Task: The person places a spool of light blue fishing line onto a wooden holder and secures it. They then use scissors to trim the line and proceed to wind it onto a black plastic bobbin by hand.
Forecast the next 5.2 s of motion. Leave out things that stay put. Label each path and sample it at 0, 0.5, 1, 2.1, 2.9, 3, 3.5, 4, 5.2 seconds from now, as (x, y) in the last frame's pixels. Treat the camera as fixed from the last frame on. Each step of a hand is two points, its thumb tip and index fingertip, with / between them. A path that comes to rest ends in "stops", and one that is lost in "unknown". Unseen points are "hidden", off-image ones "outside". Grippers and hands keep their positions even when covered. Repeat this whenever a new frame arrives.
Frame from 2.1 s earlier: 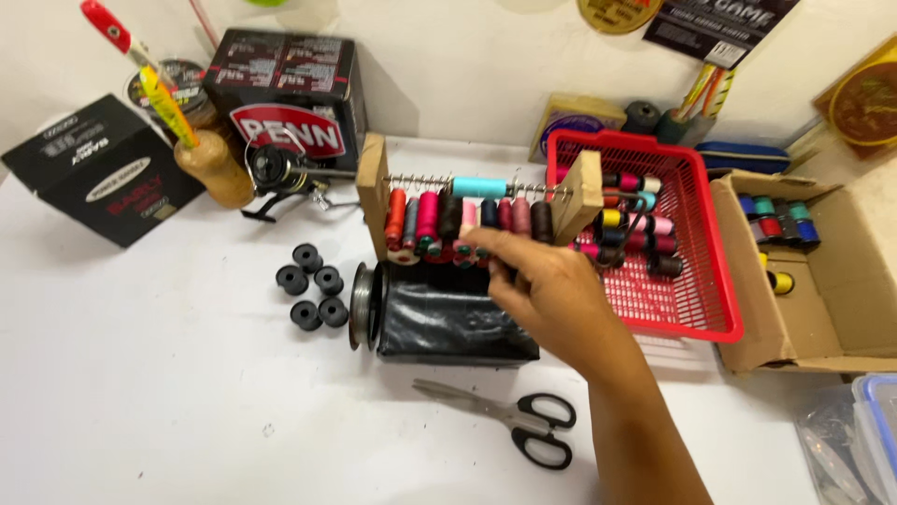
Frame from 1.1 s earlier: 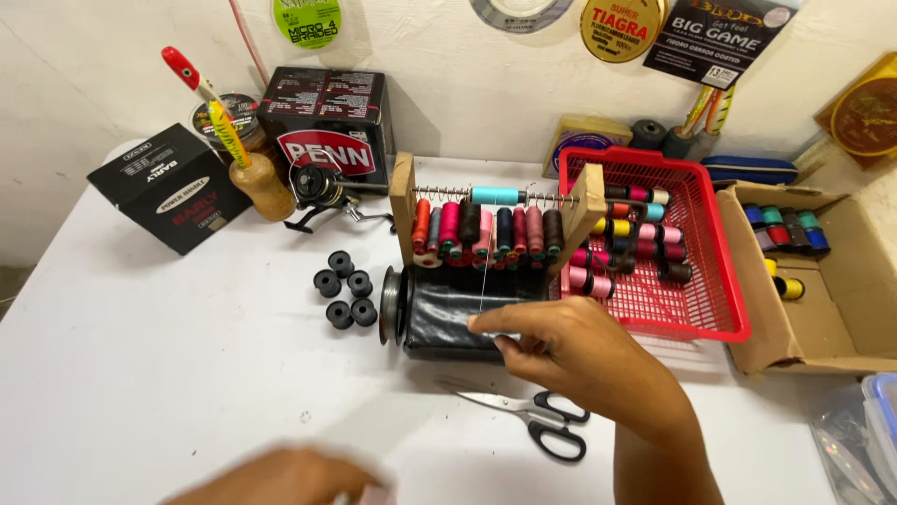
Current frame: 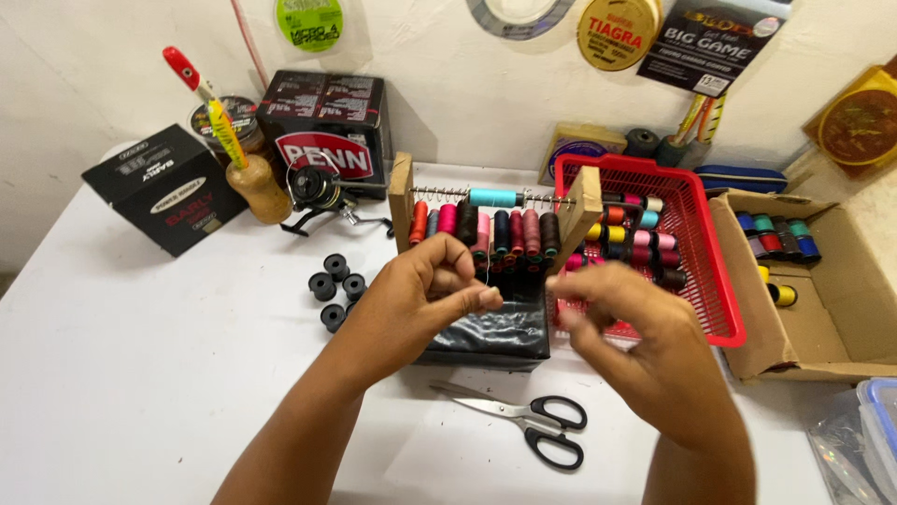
black plastic bobbin: (336, 267) (336, 267) (336, 267) (334, 264) (308, 225) (316, 230) (518, 283) (531, 292) (493, 259)
light blue fishing line: (488, 274) (501, 260) (499, 253) (507, 286) (481, 288) stops
left hand: (498, 295)/(467, 290) (508, 286)/(472, 289) (500, 271)/(481, 273) (340, 263)/(326, 250) (308, 230)/(293, 214) (308, 233)/(301, 211) (497, 306)/(512, 259) (517, 323)/(529, 273) (476, 244)/(502, 250)
right hand: (562, 324)/(543, 297) (533, 304)/(521, 288) (499, 302)/(495, 292) (528, 314)/(520, 312) (489, 338)/(490, 328) (497, 365)/(500, 339) (538, 317)/(530, 262) (539, 320)/(547, 275) (543, 329)/(543, 319)

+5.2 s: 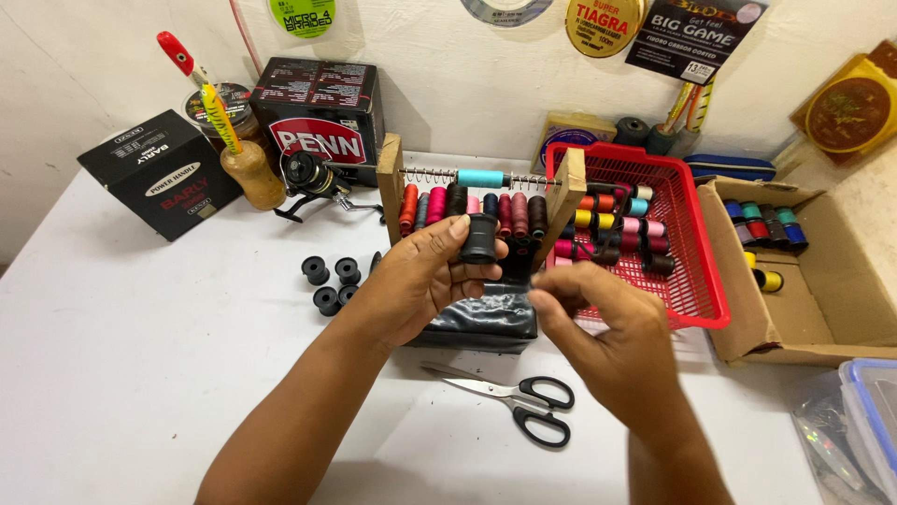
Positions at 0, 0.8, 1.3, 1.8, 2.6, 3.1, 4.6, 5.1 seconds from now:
black-handled scissors: (512, 396) (504, 399) (598, 400) (511, 278) (512, 280) (512, 278) (579, 260) (524, 282)
black plastic bobbin: (479, 238) (459, 244) (379, 219) (442, 250) (447, 257) (447, 262) (453, 262) (457, 264)
left hand: (462, 222)/(489, 230) (452, 213)/(479, 243) (356, 176)/(404, 212) (431, 217)/(455, 249) (442, 223)/(460, 265) (446, 222)/(467, 268) (445, 232)/(474, 254) (451, 227)/(488, 251)
right hand: (526, 304)/(526, 294) (535, 438)/(521, 401) (605, 443)/(597, 386) (518, 342)/(525, 264) (527, 324)/(530, 261) (528, 316)/(530, 261) (550, 307)/(579, 253) (523, 331)/(535, 256)

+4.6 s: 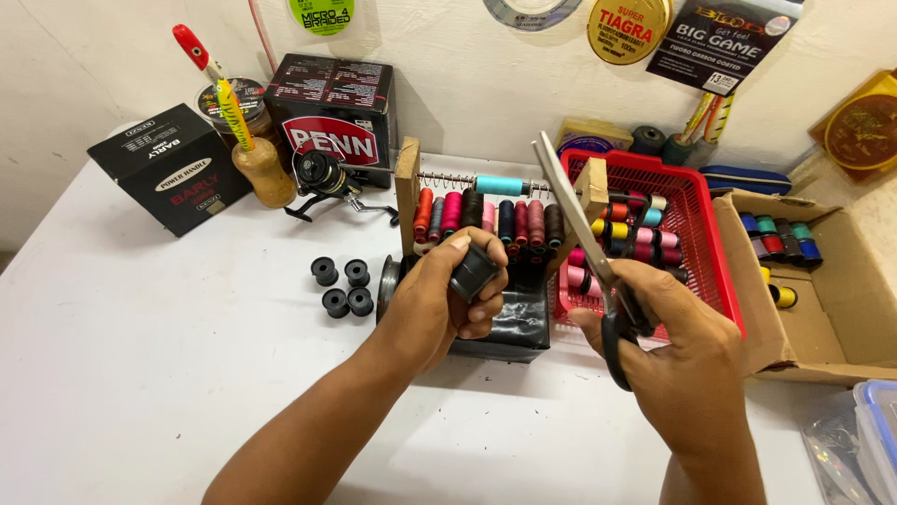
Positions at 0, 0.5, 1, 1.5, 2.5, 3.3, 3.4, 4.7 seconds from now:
black-handled scissors: (604, 275) (545, 295) (541, 295) (540, 295) (548, 291) (620, 307) (624, 317) (643, 290)
black plastic bobbin: (474, 272) (478, 274) (478, 276) (479, 277) (483, 275) (485, 265) (487, 265) (561, 280)
left hand: (466, 241)/(495, 265) (473, 237)/(509, 262) (475, 235)/(514, 261) (476, 235)/(515, 264) (474, 247)/(513, 265) (481, 235)/(489, 256) (483, 239)/(491, 252) (557, 318)/(543, 261)
right hand: (571, 321)/(604, 267) (541, 344)/(557, 269) (537, 336)/(554, 269) (534, 338)/(552, 269) (540, 325)/(557, 281) (584, 340)/(591, 291) (560, 323)/(572, 316) (579, 296)/(567, 250)

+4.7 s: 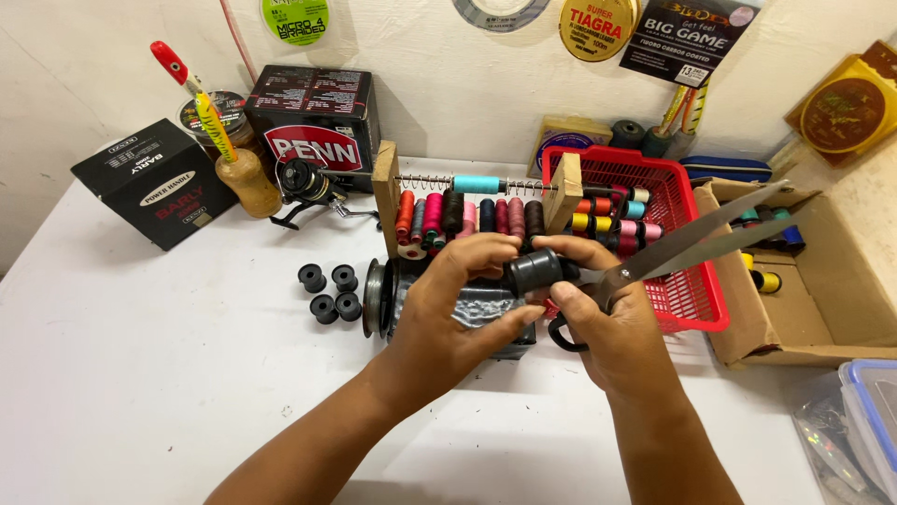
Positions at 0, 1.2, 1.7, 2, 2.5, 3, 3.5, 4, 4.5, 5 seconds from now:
black-handled scissors: (617, 278) (601, 271) (572, 259) (532, 269) (515, 271) stops
black plastic bobbin: (534, 272) (515, 283) (433, 237) (435, 241) (449, 254) (451, 254) stops
left hand: (529, 309)/(513, 254) (502, 273)/(527, 256) (411, 221)/(449, 217) (416, 226)/(462, 213) (428, 245)/(474, 226) (428, 247)/(475, 228) (432, 250)/(479, 239) (437, 254)/(481, 236) (436, 252)/(481, 237) (432, 246)/(480, 232)
right hand: (555, 288)/(542, 243) (540, 280)/(536, 275) (575, 314)/(560, 242) (504, 334)/(545, 257) (497, 313)/(530, 256) (499, 308)/(531, 255) (506, 303)/(532, 259) (499, 319)/(533, 261) (502, 317)/(529, 267) (509, 304)/(531, 268)

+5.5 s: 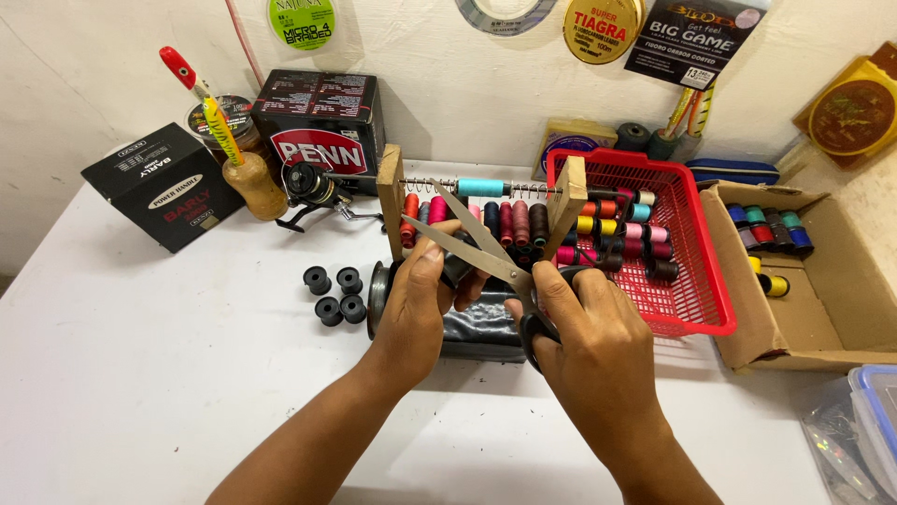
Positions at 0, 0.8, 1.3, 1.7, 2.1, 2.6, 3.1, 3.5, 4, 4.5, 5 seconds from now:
black-handled scissors: (519, 281) (557, 264) (638, 251) (662, 262) (663, 308) (653, 421) (662, 412) (676, 413) stops
black plastic bobbin: (458, 261) (465, 253) (442, 247) (435, 256) (334, 258) (291, 276) (355, 231) (440, 275) (459, 293) (419, 274) (494, 247)
left hand: (436, 247)/(482, 237) (436, 235)/(490, 233) (414, 236)/(446, 238) (403, 246)/(458, 208) (286, 244)/(353, 224) (225, 296)/(305, 235) (293, 192)/(400, 210) (403, 272)/(447, 233) (445, 277)/(475, 256) (513, 479)/(528, 460) outside
right hand: (524, 300)/(540, 271) (527, 325)/(554, 256) (585, 293)/(624, 238) (608, 301)/(642, 256) (626, 365)/(653, 297) (672, 470)/(677, 410) (678, 453)/(676, 405) (618, 405)/(629, 335) (449, 311)/(451, 265) (406, 286)/(388, 250) (452, 251)/(458, 207)

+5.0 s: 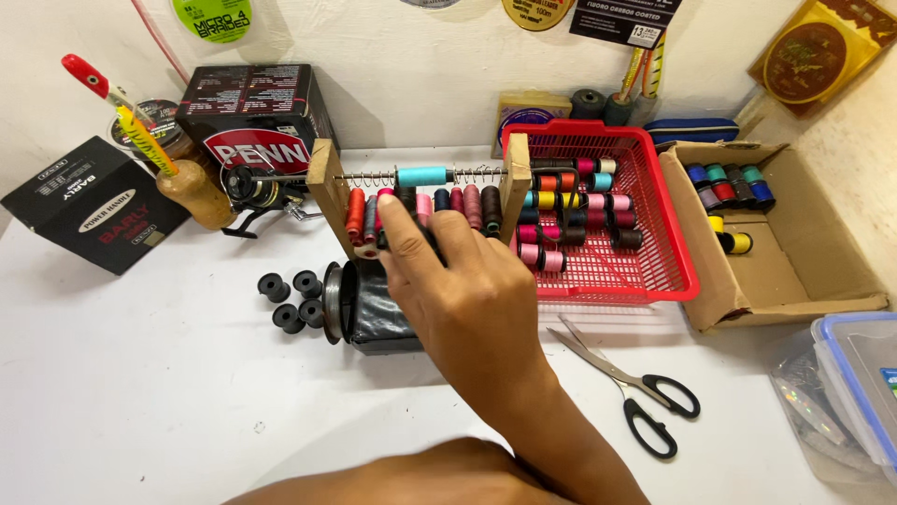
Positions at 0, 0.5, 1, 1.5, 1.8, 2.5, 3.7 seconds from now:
black plastic bobbin: (428, 241) (552, 207) (453, 281) (424, 285) (425, 294) (515, 242) (476, 254)
light blue fishing line: (421, 270) (421, 270) hidden hidden hidden (420, 253) (433, 237)
left hand: outside/(580, 503) (388, 280)/(389, 268) (453, 298)/(453, 251) (414, 283)/(430, 270) (414, 287)/(433, 282) (399, 264)/(400, 278) (412, 252)/(419, 256)
right hand: (385, 250)/(381, 203) (536, 225)/(551, 172) (464, 307)/(458, 259) (433, 314)/(434, 264) (431, 321)/(436, 272) (515, 278)/(528, 222) (475, 272)/(473, 241)

